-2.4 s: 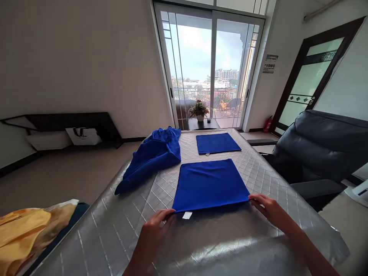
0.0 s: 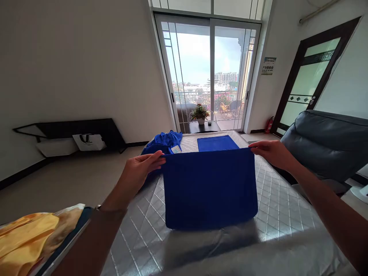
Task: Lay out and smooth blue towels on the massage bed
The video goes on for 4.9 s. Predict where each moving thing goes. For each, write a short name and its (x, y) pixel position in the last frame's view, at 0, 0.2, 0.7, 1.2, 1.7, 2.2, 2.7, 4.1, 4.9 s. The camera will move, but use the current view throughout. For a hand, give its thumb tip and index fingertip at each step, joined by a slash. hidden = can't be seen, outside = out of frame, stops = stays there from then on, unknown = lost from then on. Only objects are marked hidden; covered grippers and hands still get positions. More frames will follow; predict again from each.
blue square towel with white tag: (210, 189) (208, 162) (207, 187) (207, 193) (207, 199) stops
right hand: (251, 149)/(249, 148) (247, 135)/(246, 135) (245, 200)/(242, 202) (251, 212)/(246, 212) (250, 219)/(246, 218) (230, 202)/(229, 191) (231, 206)/(232, 191) (232, 208)/(233, 194) (224, 183)/(226, 174)

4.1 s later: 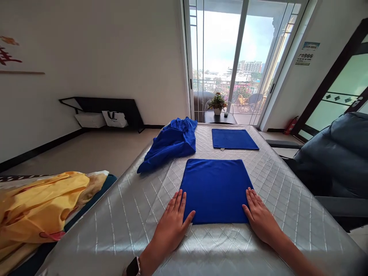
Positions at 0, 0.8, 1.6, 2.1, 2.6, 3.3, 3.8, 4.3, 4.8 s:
left hand: (193, 213)/(186, 193) (200, 201)/(192, 183) (214, 185)/(208, 173) (195, 185)/(186, 173) (194, 184)/(186, 173) (239, 177)/(235, 167) (218, 169)/(210, 161) (198, 167)/(191, 160) (188, 163)/(186, 158)
right hand: (243, 206)/(245, 191) (236, 178)/(239, 170) (236, 179)/(240, 170) (237, 177)/(240, 169) (233, 168)/(237, 161) (235, 168)/(236, 161) (234, 168)/(237, 161) (234, 168)/(237, 161) (243, 164)/(242, 159)

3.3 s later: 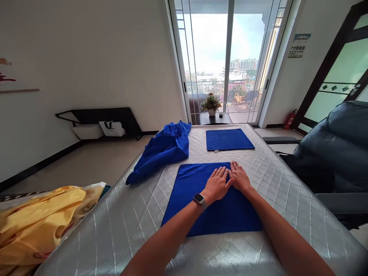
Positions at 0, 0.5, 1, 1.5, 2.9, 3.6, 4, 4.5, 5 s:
left hand: (232, 181)/(229, 170) (210, 173)/(204, 165) (191, 173)/(184, 165) (180, 170)/(178, 164) (187, 173)/(186, 166) (187, 174)/(186, 165) (188, 174)/(186, 165) (221, 167)/(218, 162) (227, 169)/(223, 162)
right hand: (229, 171)/(231, 163) (229, 170)/(231, 162) (229, 171)/(232, 163) (237, 165)/(236, 160) (231, 168)/(231, 161) stops

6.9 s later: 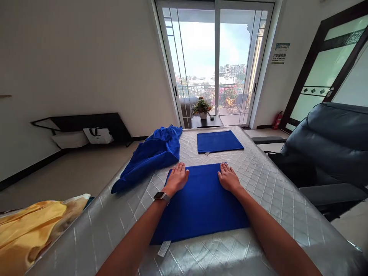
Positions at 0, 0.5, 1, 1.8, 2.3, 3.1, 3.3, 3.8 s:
left hand: (189, 171)/(188, 166) (224, 173)/(220, 166) (190, 176)/(185, 170) (184, 177)/(176, 171) (184, 177)/(176, 170) (222, 182)/(216, 172) (224, 181)/(219, 173) (189, 189)/(183, 178)
right hand: (218, 172)/(221, 164) (220, 174)/(220, 165) (219, 173)/(222, 165) (219, 173)/(222, 165) (221, 180)/(224, 170) stops

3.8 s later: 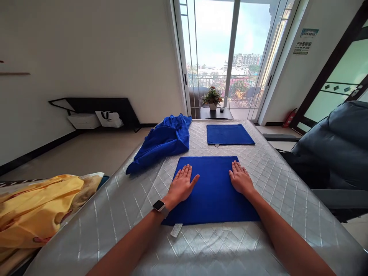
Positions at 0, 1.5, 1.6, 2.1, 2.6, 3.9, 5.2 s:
left hand: (199, 177)/(193, 167) (197, 178)/(190, 167) (210, 182)/(204, 169) (231, 186)/(225, 174) (190, 188)/(183, 176) (249, 198)/(241, 182) (185, 212)/(177, 192)
right hand: (230, 171)/(233, 163) (232, 181)/(235, 171) (232, 181)/(235, 171) (232, 182)/(235, 171) (233, 182)/(236, 171) (239, 200)/(237, 184) (237, 208)/(240, 192)

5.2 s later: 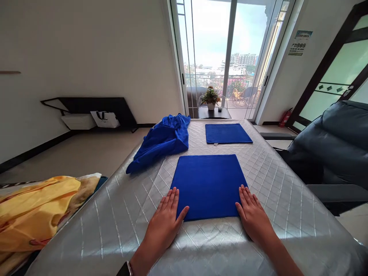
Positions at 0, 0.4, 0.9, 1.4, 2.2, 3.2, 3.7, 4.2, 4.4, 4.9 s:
left hand: (186, 209)/(178, 190) (233, 197)/(227, 180) (208, 192)/(202, 178) unknown
right hand: (236, 203)/(238, 188) (236, 204)/(238, 189) (237, 204)/(239, 189) (238, 197)/(239, 183) (226, 161)/(229, 155) (227, 162)/(228, 155) (227, 162)/(229, 155) (227, 162)/(229, 155) stops

